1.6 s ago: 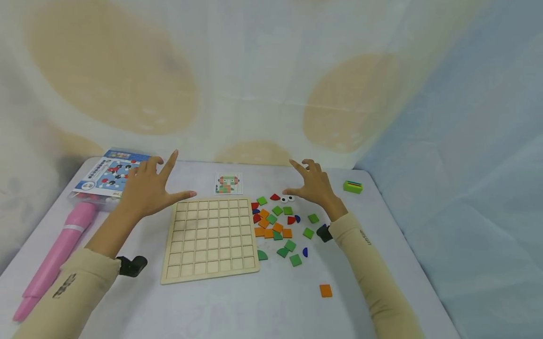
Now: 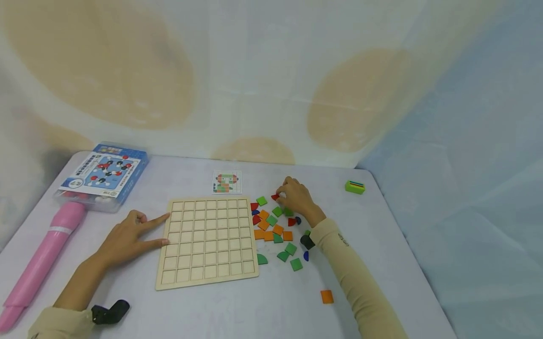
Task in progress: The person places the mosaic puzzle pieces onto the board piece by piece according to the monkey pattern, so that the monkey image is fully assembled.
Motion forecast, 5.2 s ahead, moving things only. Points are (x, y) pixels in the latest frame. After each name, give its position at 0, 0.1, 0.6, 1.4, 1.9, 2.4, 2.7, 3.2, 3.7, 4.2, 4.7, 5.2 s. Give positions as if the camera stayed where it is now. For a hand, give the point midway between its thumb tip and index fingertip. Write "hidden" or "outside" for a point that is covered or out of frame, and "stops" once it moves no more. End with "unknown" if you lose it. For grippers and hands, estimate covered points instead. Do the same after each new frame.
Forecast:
red quarter-circle tile: (275, 197) (275, 197) (276, 198) (274, 200) (244, 202) (191, 213) stops
right hand: (277, 198) (277, 198) (277, 198) (277, 200) (248, 203) (196, 215) (192, 216) (188, 216) (190, 215) (202, 209) (265, 200) (265, 204)

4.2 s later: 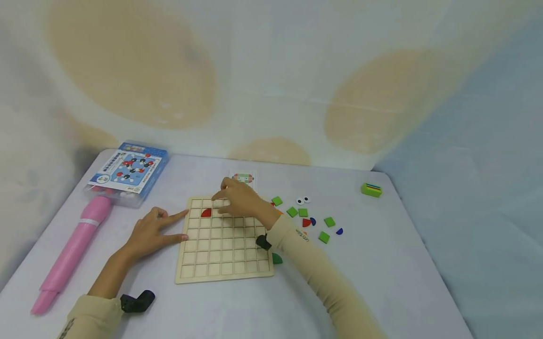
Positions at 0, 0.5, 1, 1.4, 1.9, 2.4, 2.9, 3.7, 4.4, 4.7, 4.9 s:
light green square tile: (277, 201) (277, 201) (279, 202) (274, 198) (221, 211) stops
light green square tile: (292, 212) (292, 212) (292, 212) (292, 212) (292, 212) (292, 212) (293, 212) (295, 213) (272, 207) (237, 211) (230, 212)
right hand: (219, 206) (280, 200) (280, 204) (272, 200) (223, 212) (218, 214) (260, 204) (296, 214) (274, 210) (240, 213) (232, 213)

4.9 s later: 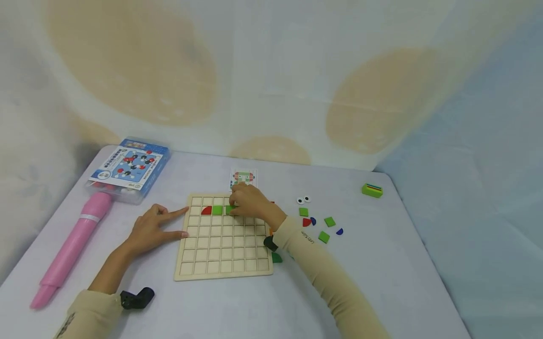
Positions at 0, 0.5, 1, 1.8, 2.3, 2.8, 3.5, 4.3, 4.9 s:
light green square tile: (304, 212) (304, 212) (304, 212) (304, 211) (289, 207) (242, 210) stops
right hand: (232, 211) (231, 213) (256, 207) (305, 214) (288, 209) (243, 210) (241, 211) (310, 224) (307, 221)

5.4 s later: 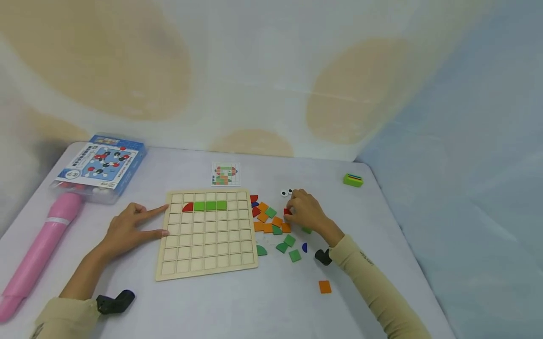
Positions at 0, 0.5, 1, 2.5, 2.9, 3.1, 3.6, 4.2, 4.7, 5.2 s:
red quarter-circle tile: (288, 212) (252, 205) (232, 204) stops
blue semicircle tile: (255, 204) (255, 204) (255, 204) (255, 204) (255, 204) (255, 204) (259, 204) (259, 203) (259, 201) (210, 207)
right hand: (287, 214) (251, 208) (233, 206) (265, 200) (258, 204) (255, 204) (260, 202) (260, 205) (260, 204) (214, 211)

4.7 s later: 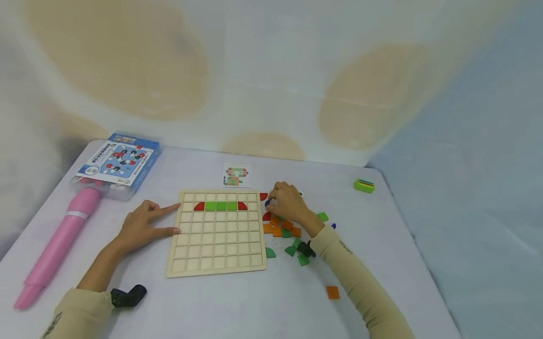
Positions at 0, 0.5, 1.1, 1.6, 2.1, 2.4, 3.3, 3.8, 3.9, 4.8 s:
blue semicircle tile: (267, 202) (220, 207) (189, 215) stops
orange square tile: (275, 210) (275, 210) (275, 210) (275, 210) (275, 210) (275, 210) (275, 210) (276, 209) (276, 208) (207, 216)
right hand: (268, 206) (223, 210) (189, 217) (187, 216) (188, 218) (193, 214) (277, 210) (277, 211) (276, 210) (209, 217)

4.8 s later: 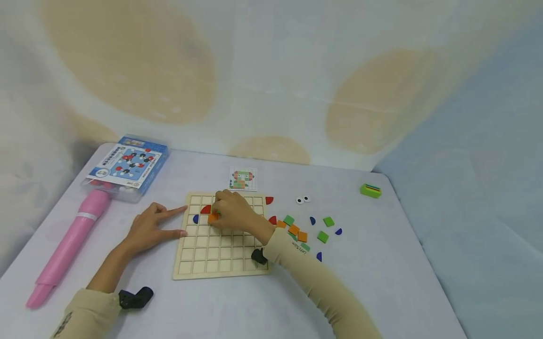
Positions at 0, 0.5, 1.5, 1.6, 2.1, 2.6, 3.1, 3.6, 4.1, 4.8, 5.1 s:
round white eye tile: (300, 200) (300, 200) (300, 200) (300, 200) (300, 200) (302, 201) (275, 202) (223, 215) (215, 218) stops
right hand: (215, 220) (205, 218) (249, 203) (268, 199) (302, 201) (303, 202) (276, 204) (226, 217) (218, 221) (218, 217) (236, 212)

